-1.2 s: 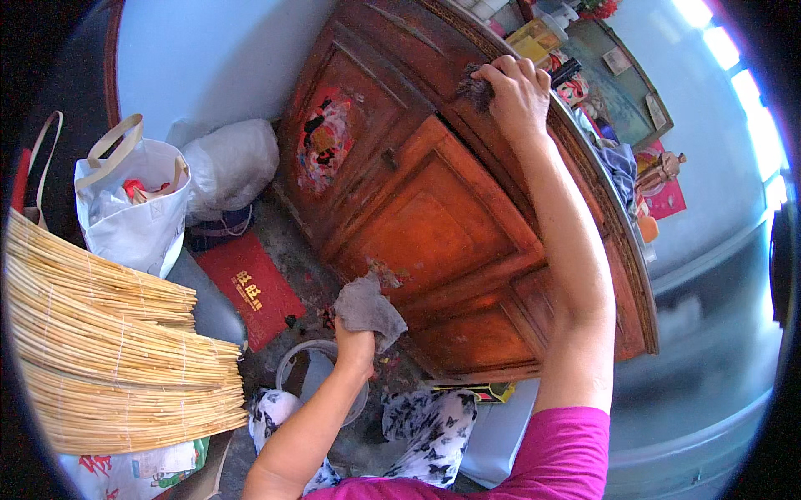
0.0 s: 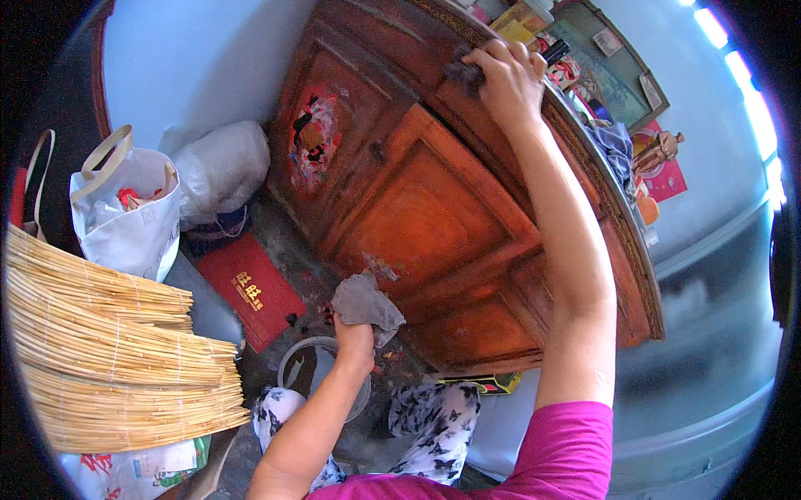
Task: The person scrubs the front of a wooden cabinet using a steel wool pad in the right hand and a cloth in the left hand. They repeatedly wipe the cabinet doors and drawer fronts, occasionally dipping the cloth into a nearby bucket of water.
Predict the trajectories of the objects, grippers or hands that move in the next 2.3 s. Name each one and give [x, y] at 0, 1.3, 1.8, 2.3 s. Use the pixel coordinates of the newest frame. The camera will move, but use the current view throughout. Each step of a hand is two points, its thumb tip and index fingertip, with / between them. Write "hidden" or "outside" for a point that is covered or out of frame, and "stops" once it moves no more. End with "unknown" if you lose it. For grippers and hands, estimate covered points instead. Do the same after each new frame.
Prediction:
dark steel wool pad: [464, 74] [466, 81] [488, 71] [461, 68]
right hand: [496, 82]/[474, 63] [495, 88]/[475, 69] [514, 85]/[494, 61] [480, 76]/[468, 65]

